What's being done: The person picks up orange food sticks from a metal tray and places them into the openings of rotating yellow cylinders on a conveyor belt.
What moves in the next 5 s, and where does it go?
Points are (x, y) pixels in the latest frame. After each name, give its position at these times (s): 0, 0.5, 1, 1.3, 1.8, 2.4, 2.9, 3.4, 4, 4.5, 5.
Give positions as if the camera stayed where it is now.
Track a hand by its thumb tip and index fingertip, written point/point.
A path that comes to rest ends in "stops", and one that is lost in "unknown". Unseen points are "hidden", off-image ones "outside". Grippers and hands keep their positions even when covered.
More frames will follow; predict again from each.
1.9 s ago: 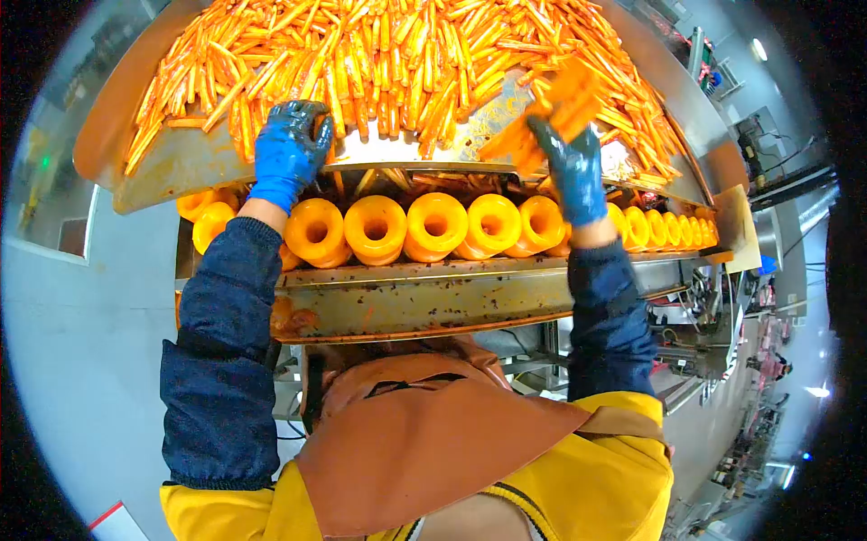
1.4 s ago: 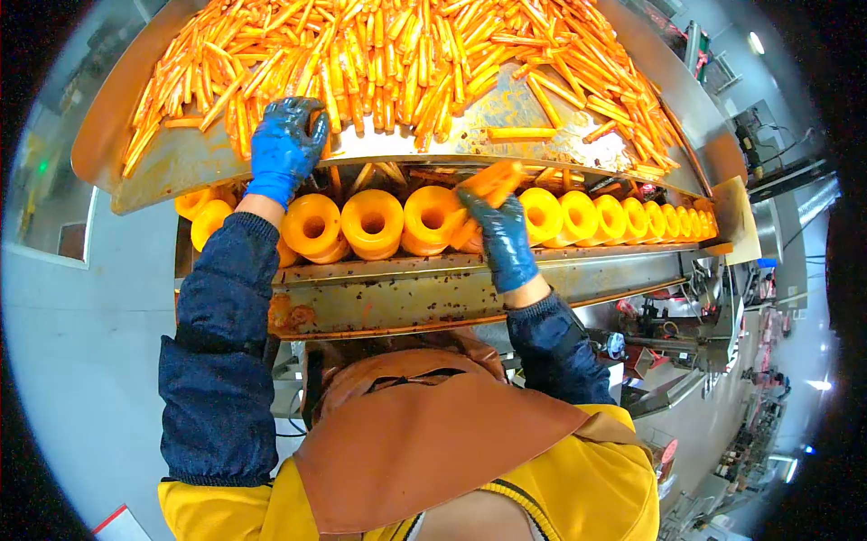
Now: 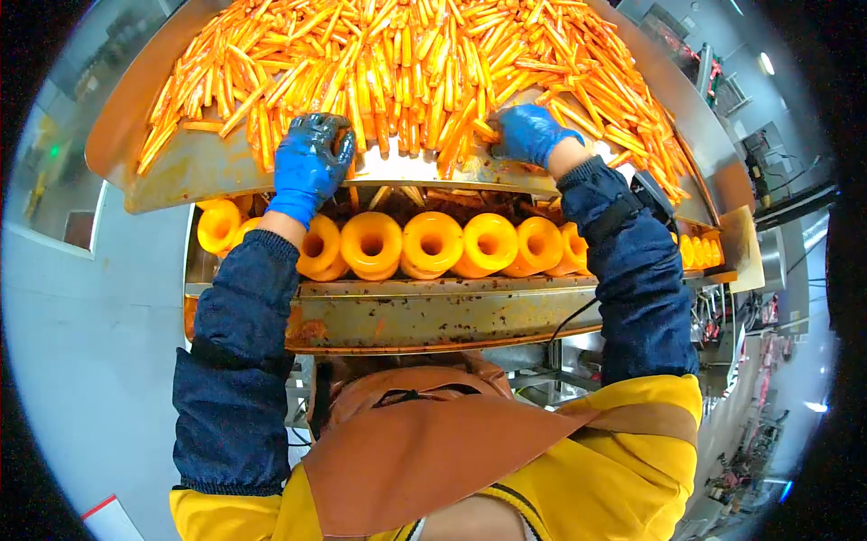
bunch of orange food sticks: (488, 133) (487, 224) (479, 246) hidden hidden hidden hidden hidden hidden hidden hidden
bunch of orange food sticks: hidden (458, 140) (458, 140) (458, 140) (460, 146) (478, 209) (480, 232) (484, 230) hidden hidden hidden
bunch of orange food sticks: hidden hidden hidden hidden hidden hidden hidden hidden hidden (454, 115) (494, 184)
right hand: (500, 150)/(496, 128) (482, 203)/(483, 186) (479, 214)/(483, 187) (424, 208)/(426, 179) (471, 154)/(464, 129) (486, 200)/(477, 196) (475, 219)/(469, 220) (482, 212)/(489, 184) (427, 215)/(429, 199) (440, 95)/(456, 93) (492, 176)/(488, 164)

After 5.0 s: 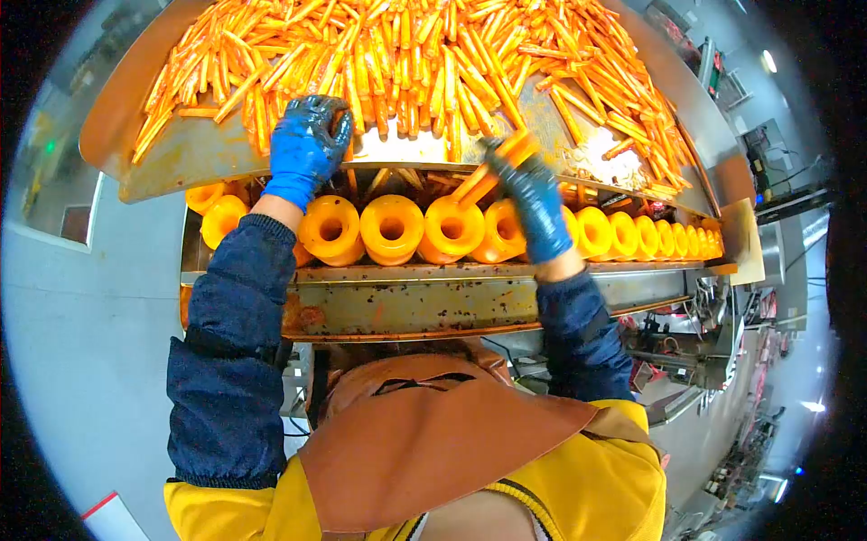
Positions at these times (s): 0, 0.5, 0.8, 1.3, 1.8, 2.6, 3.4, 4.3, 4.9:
bunch of orange food sticks: (496, 165) (486, 205) (550, 218) hidden hidden hidden hidden hidden hidden
bunch of orange food sticks: hidden hidden hidden (510, 104) (513, 111) (589, 162) hidden hidden hidden
bunch of orange food sticks: hidden hidden hidden hidden (450, 118) (364, 137) (393, 187) hidden hidden
left hand: (348, 117)/(342, 106) (347, 115)/(343, 106) (347, 116)/(343, 108) (453, 97)/(443, 79) (441, 101)/(432, 96) (372, 142)/(370, 133) (416, 199)/(415, 186) (375, 93)/(369, 79) (383, 62)/(373, 65)
right hand: (495, 157)/(490, 145) (473, 207)/(485, 193) (572, 193)/(565, 178) (510, 93)/(521, 93) (508, 110)/(517, 103) (578, 161)/(576, 147) (553, 234)/(565, 215) (575, 113)/(584, 111) (470, 114)/(477, 112)

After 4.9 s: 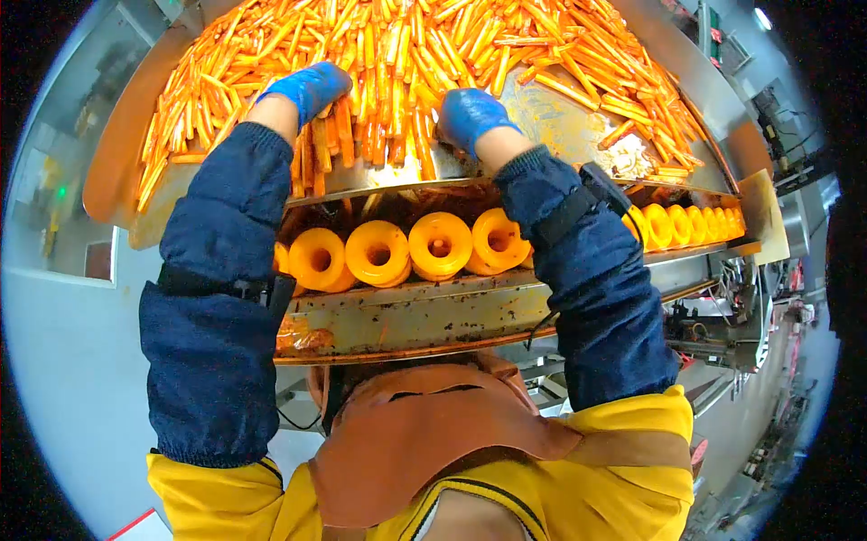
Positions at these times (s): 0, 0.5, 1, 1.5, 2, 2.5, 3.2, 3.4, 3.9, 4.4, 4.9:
bunch of orange food sticks: (447, 124) (454, 208) (390, 240) (365, 229) hidden hidden hidden hidden hidden hidden hidden
bunch of orange food sticks: (320, 124) (260, 156) (247, 222) (235, 233) (232, 271) (242, 221) hidden hidden hidden hidden hidden
bunch of orange food sticks: hidden hidden hidden hidden hidden hidden (304, 148) (256, 136) (263, 238) (264, 258) (257, 238)
left hand: (344, 87)/(339, 90) (255, 168)/(262, 148) (247, 237)/(253, 212) (268, 248)/(261, 231) (225, 269)/(223, 244) (265, 242)/(262, 225) (319, 123)/(304, 126) (274, 125)/(277, 125) (243, 249)/(232, 227) (246, 268)/(252, 241) (265, 249)/(256, 233)
right hand: (444, 124)/(453, 120) (439, 234)/(444, 224) (382, 253)/(390, 214) (363, 238)/(372, 215) (518, 140)/(528, 132) (520, 125)/(534, 130) stops

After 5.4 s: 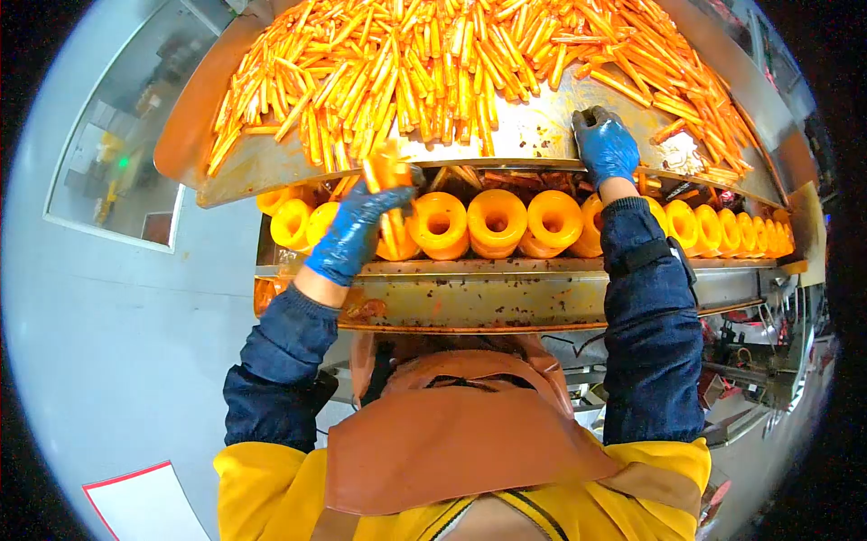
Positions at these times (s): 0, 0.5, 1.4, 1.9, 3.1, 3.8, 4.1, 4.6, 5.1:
bunch of orange food sticks: (389, 189) (353, 208) (440, 200) (391, 228) hidden hidden hidden hidden hidden
single orange food stick: hidden (484, 232) (548, 253) hidden hidden hidden hidden hidden hidden
bunch of orange food sticks: hidden hidden hidden hidden (345, 181) (370, 208) (355, 212) hidden hidden
left hand: (407, 191)/(410, 177) (361, 202)/(360, 178) (461, 201)/(451, 171) (408, 203)/(408, 186) (350, 179)/(353, 163) (374, 213)/(375, 193) (354, 204)/(358, 178) (360, 144)/(356, 127) (353, 175)/(352, 162)
right hand: (576, 115)/(589, 119) (576, 113)/(588, 119) (537, 257)/(539, 261) (560, 214)/(571, 196) (579, 112)/(587, 113) stops

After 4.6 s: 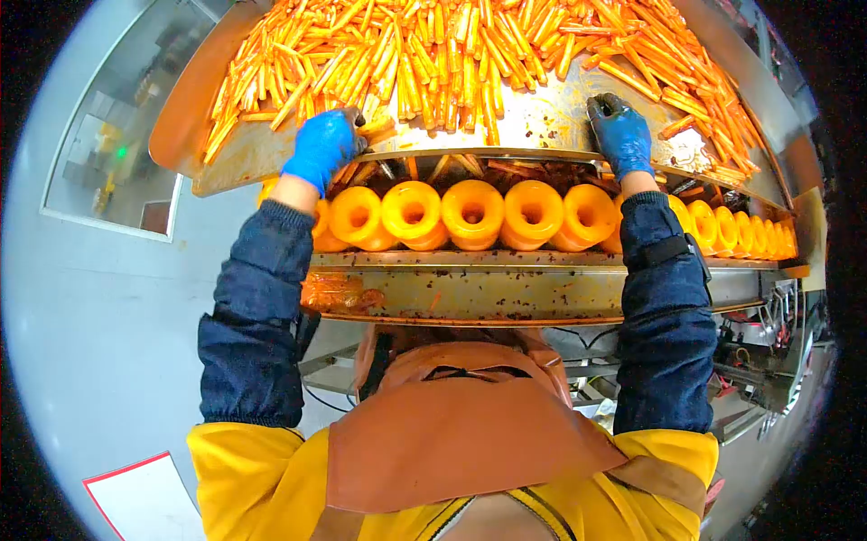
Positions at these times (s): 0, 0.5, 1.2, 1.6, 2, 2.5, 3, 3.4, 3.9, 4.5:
bunch of orange food sticks: hidden hidden (301, 92) (367, 191) (337, 193) (311, 204) (342, 169) (335, 182) (317, 203) hidden
left hand: (360, 131)/(356, 113) (353, 163)/(351, 149) (303, 75)/(311, 73) (367, 183)/(375, 173) (353, 208)/(353, 183) (330, 190)/(333, 171) (372, 179)/(361, 170) (360, 181)/(359, 162) (316, 187)/(316, 165) (314, 135)/(319, 124)

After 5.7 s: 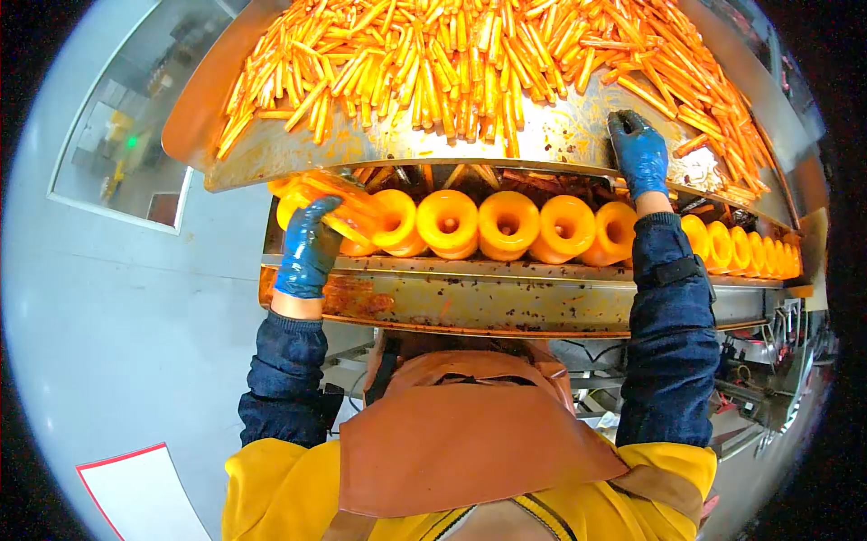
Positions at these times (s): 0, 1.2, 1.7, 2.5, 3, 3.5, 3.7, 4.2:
bunch of orange food sticks: hidden hidden (350, 89) (340, 209) (303, 210) (304, 216) (264, 215) (304, 214)
left hand: (330, 206)/(330, 192) (345, 93)/(345, 80) (360, 64)/(352, 64) (354, 206)/(348, 187) (313, 201)/(306, 185) (307, 202)/(307, 187) (271, 197)/(268, 179) (305, 202)/(309, 178)

